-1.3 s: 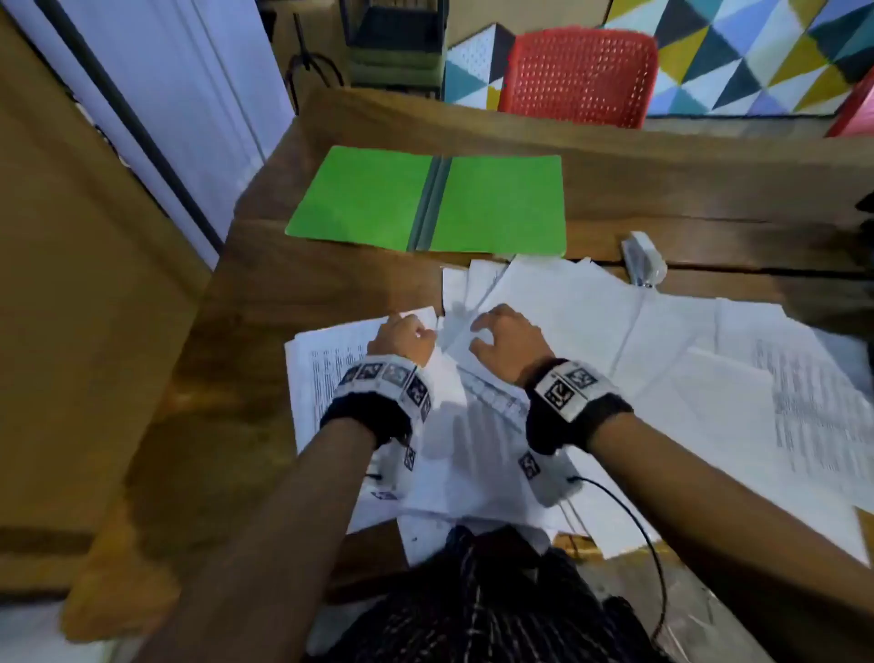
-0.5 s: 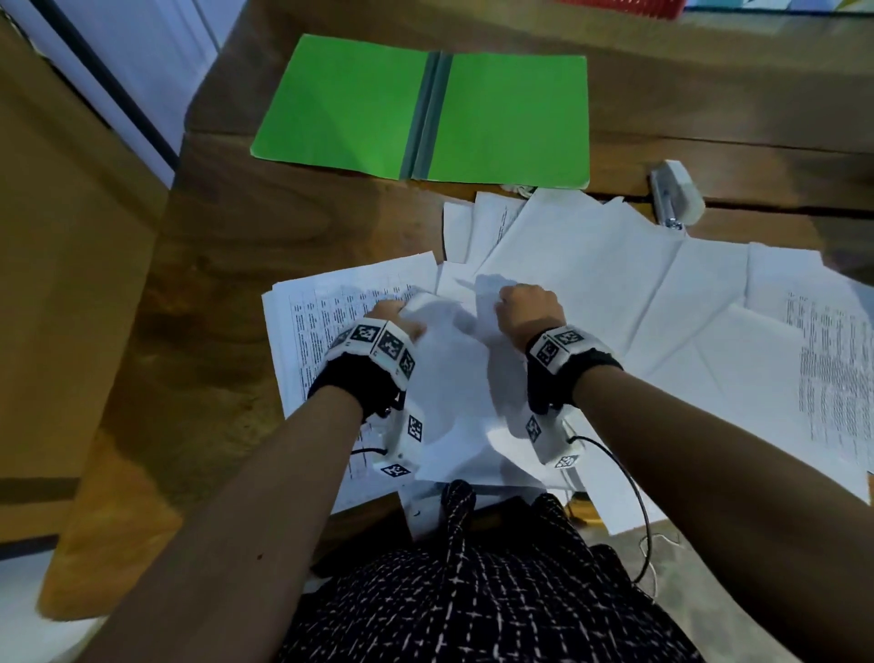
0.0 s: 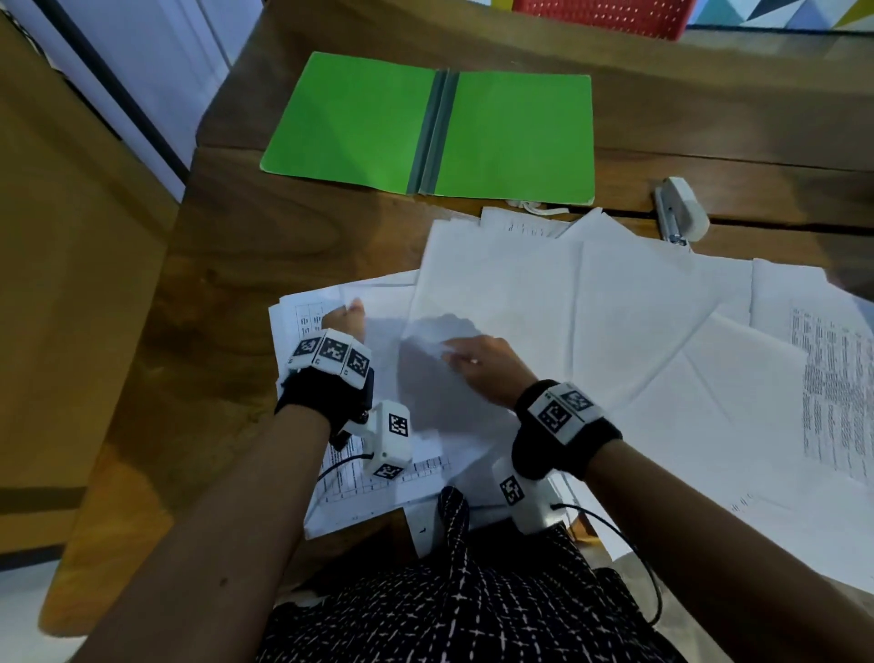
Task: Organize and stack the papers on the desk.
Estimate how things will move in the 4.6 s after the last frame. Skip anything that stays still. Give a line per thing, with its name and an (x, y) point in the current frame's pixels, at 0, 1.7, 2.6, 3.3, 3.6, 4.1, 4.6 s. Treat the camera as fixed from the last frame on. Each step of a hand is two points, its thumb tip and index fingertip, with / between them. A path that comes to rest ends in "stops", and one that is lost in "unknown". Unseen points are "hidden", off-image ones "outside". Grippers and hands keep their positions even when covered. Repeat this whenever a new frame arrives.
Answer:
bunch of printed sheets: (471, 335) (440, 322) (550, 340) (558, 338) (536, 345) (606, 353) (526, 344)
left hand: (366, 288)/(353, 313) (380, 330)/(323, 316) (434, 328)/(415, 333) (458, 317)/(457, 345) (465, 337)/(454, 329) (463, 320)/(412, 310) (466, 304)/(450, 305)
right hand: (451, 351)/(439, 355) (589, 333)/(627, 327) (684, 349)/(679, 362) (508, 363)/(494, 358) (567, 317)/(563, 305) (671, 328)/(669, 324) (613, 299)/(578, 294)

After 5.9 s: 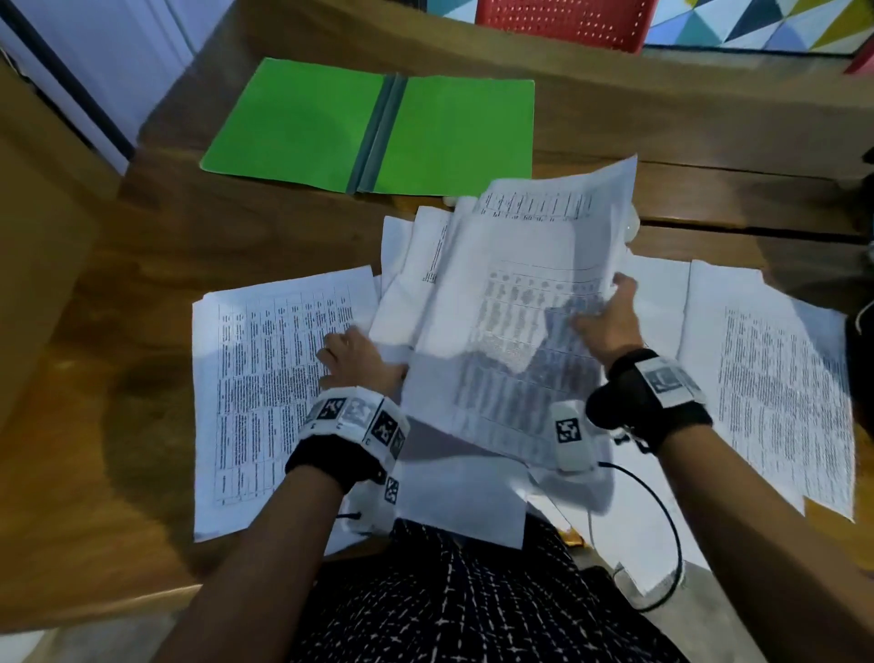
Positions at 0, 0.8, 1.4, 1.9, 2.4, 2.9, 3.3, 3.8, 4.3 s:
stack of printed table sheets: (276, 390) (276, 390) (276, 390) (256, 379) (145, 144) (360, 367) (329, 255) (265, 232) (352, 217)
bunch of printed sheets: (519, 321) (492, 364) (468, 364) (445, 352) (439, 354) hidden hidden hidden hidden
left hand: (401, 360)/(359, 340) (425, 263)/(422, 261) (375, 341)/(408, 326) (275, 377)/(182, 373) (122, 143)/(116, 145) (319, 344)/(305, 356) (309, 294)/(272, 281) (256, 137)/(253, 130) (310, 175)/(298, 157)
right hand: (573, 319)/(610, 282) (557, 348)/(556, 336) (504, 307)/(505, 303) (509, 354)/(525, 356) (497, 375)/(502, 370) (492, 344)/(486, 375) (448, 330)/(446, 322) (487, 207)/(580, 161) (505, 255)/(562, 149)

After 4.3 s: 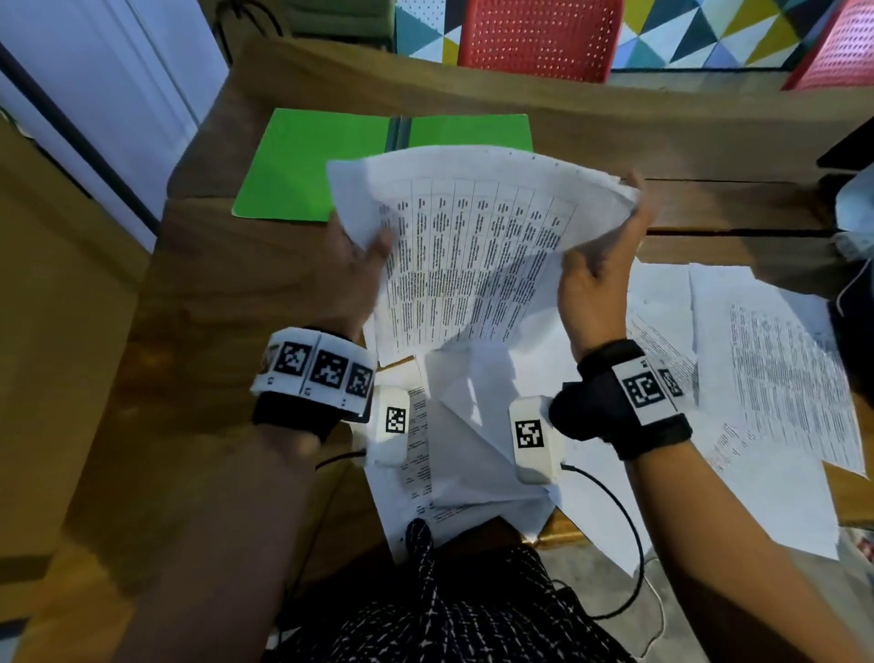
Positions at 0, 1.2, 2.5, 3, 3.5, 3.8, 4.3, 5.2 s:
stack of printed table sheets: (475, 253) (311, 333) (269, 370) stops
bunch of sheets with H.R. heading: hidden (552, 414) (550, 382) (566, 330) (660, 189) (546, 339) (534, 344) (606, 189)
left hand: (391, 218)/(371, 202) (224, 321)/(215, 305) (445, 325)/(430, 350) (508, 259)/(521, 276) (483, 365)/(459, 342) (451, 322)/(438, 336) (482, 331)/(465, 328) (520, 239)/(520, 228)
right hand: (566, 272)/(607, 181) (390, 376)/(396, 338) unknown

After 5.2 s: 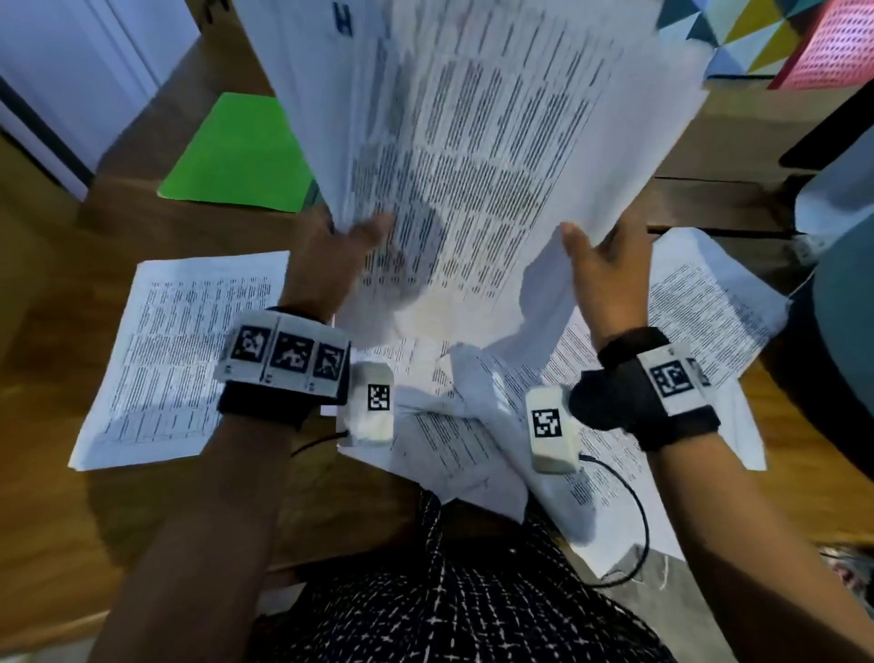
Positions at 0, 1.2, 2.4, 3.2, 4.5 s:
bunch of sheets with H.R. heading: (471, 164) (302, 174) (199, 349) stops
printed table sheet: (710, 303) (710, 303) (710, 303) (703, 301) (628, 254)
sheaf of printed table sheets: hidden hidden hidden (530, 368) (503, 350)
left hand: (388, 217)/(385, 205) (220, 188)/(221, 184) (357, 302)/(354, 286) (463, 305)/(433, 308) (426, 310)/(417, 294)
right hand: (566, 224)/(583, 198) (421, 261)/(418, 257) (530, 336)/(538, 321) (624, 345)/(637, 311) (662, 287)/(656, 297)

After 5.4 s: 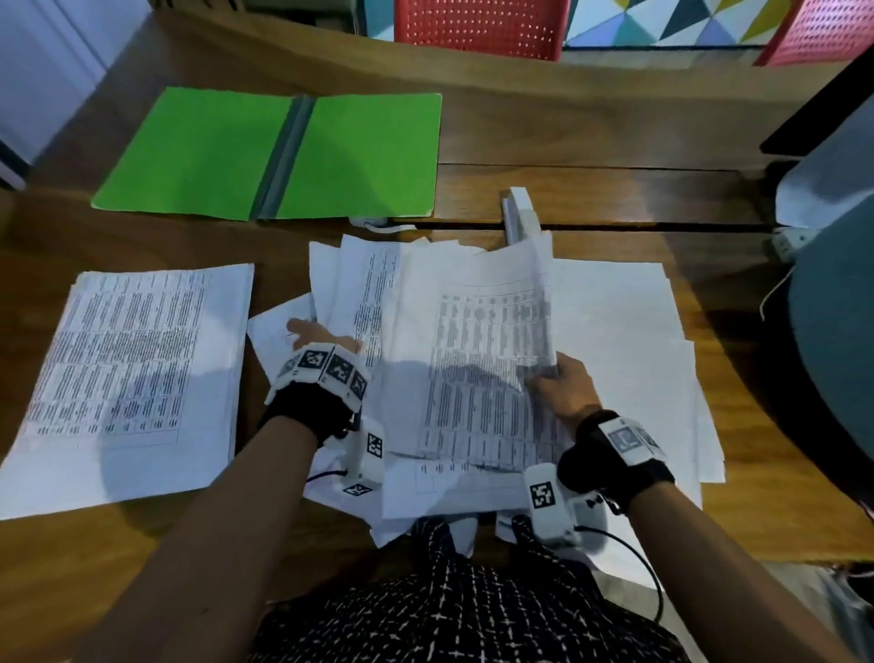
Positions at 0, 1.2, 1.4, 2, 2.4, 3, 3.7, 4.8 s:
sheaf of printed table sheets: (471, 376) (462, 345) (470, 346) (505, 351) (482, 354) (454, 332) (467, 342) (429, 261)
left hand: (362, 341)/(306, 327) (355, 326)/(335, 322) (349, 313)/(295, 284) (292, 187)/(304, 212) (390, 239)/(420, 234) (344, 304)/(329, 265) (240, 126)/(221, 88) (339, 200)/(307, 179)
right hand: (528, 378)/(527, 372) (520, 366)/(517, 352) (528, 355)/(529, 351) (587, 347)/(579, 355) (558, 329)/(545, 344) (523, 354)/(523, 347) (539, 361)/(549, 347) (507, 213)/(557, 177)

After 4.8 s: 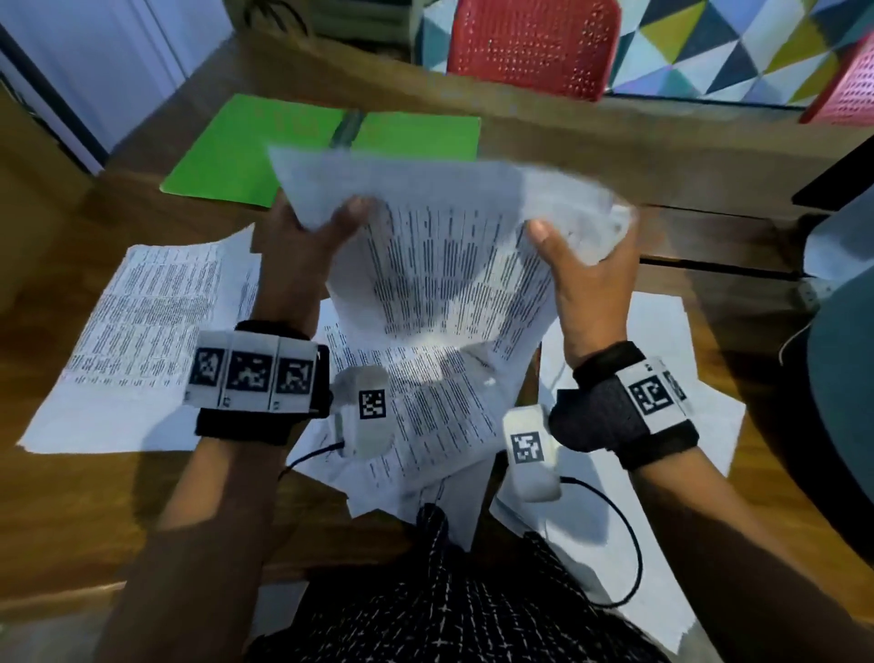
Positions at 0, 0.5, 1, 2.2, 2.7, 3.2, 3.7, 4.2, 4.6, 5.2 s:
sheaf of printed table sheets: (451, 253) (460, 235) (425, 240) (189, 341) (177, 345) (177, 345) (177, 345) (177, 345) (177, 345) (215, 447)
bunch of sheets marked Admin: (417, 410) (417, 410) (417, 410) (417, 410) (401, 382) (446, 384) (429, 196) (415, 250) (222, 252) (252, 337)
left hand: (378, 187)/(353, 170) (381, 214)/(378, 198) (361, 266)/(349, 243) (134, 330)/(112, 325) (311, 351)/(302, 365) (384, 383)/(334, 356) (346, 254)/(342, 252) (324, 252)/(323, 237) (145, 218)/(138, 208) (171, 330)/(175, 328)
right hand: (526, 217)/(577, 191) (562, 225)/(608, 133) (504, 277)/(534, 224) (253, 373)/(275, 365) (450, 394)/(502, 381) (487, 420)/(519, 400) (470, 295)/(494, 266) (463, 299)/(482, 276) (294, 313)/(287, 334) (292, 362)/(306, 354)

